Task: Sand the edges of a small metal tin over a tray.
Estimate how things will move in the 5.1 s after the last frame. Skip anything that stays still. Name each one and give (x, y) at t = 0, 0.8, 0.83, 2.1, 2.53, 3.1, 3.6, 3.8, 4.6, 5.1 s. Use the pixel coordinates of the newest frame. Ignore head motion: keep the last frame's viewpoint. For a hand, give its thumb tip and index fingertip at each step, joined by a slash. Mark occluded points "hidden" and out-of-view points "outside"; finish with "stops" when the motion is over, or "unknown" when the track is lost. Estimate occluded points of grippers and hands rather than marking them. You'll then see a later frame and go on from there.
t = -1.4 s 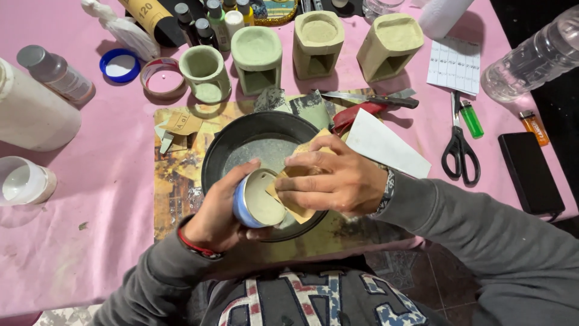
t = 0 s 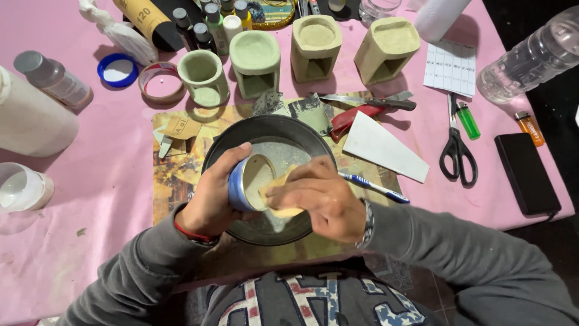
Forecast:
small blue metal tin: (252, 183) (255, 179) (256, 179) (261, 178) (260, 177) (261, 176) (253, 175) (255, 180) (255, 178) (255, 189)
tan sandpaper sheet: (286, 193) (288, 188) (286, 191) (295, 194) (278, 206) (280, 198) (293, 179) (303, 152) (295, 188) (300, 190)
left hand: (243, 145)/(261, 176) (240, 146)/(258, 161) (239, 145)/(259, 162) (282, 216)/(256, 148) (268, 196)/(254, 147) (274, 184)/(250, 147) (271, 195)/(245, 146) (272, 204)/(254, 146) (262, 211)/(267, 157) (236, 155)/(265, 165)
right hand: (312, 206)/(272, 205) (296, 200)/(271, 194) (299, 204)/(271, 198) (293, 187)/(277, 181) (304, 203)/(270, 195) (296, 206)/(265, 194) (301, 200)/(267, 189) (299, 190)/(269, 171) (321, 214)/(278, 203) (302, 217)/(274, 204)

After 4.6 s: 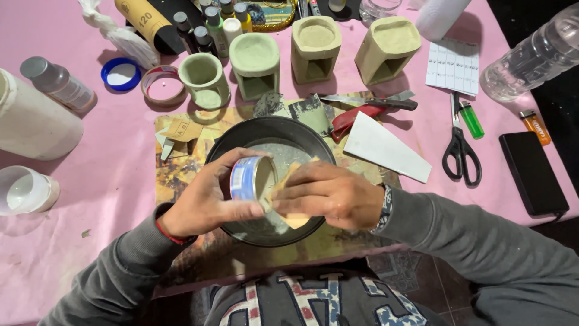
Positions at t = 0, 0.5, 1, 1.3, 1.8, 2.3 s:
small blue metal tin: (253, 181) (254, 192) (255, 200) (254, 203) (252, 217) (253, 216)
tan sandpaper sheet: (294, 191) (298, 192) (302, 187) (304, 183) (301, 189) (300, 179)
left hand: (260, 214)/(266, 160) (236, 158)/(264, 168) (255, 164)/(272, 206) (261, 168)/(271, 217) (267, 184)/(267, 235) (267, 185)/(271, 229)
right hand: (320, 216)/(277, 206) (301, 220)/(273, 207) (308, 218)/(279, 209) (301, 222)/(277, 206) (302, 223)/(283, 217) (305, 219)/(285, 212)

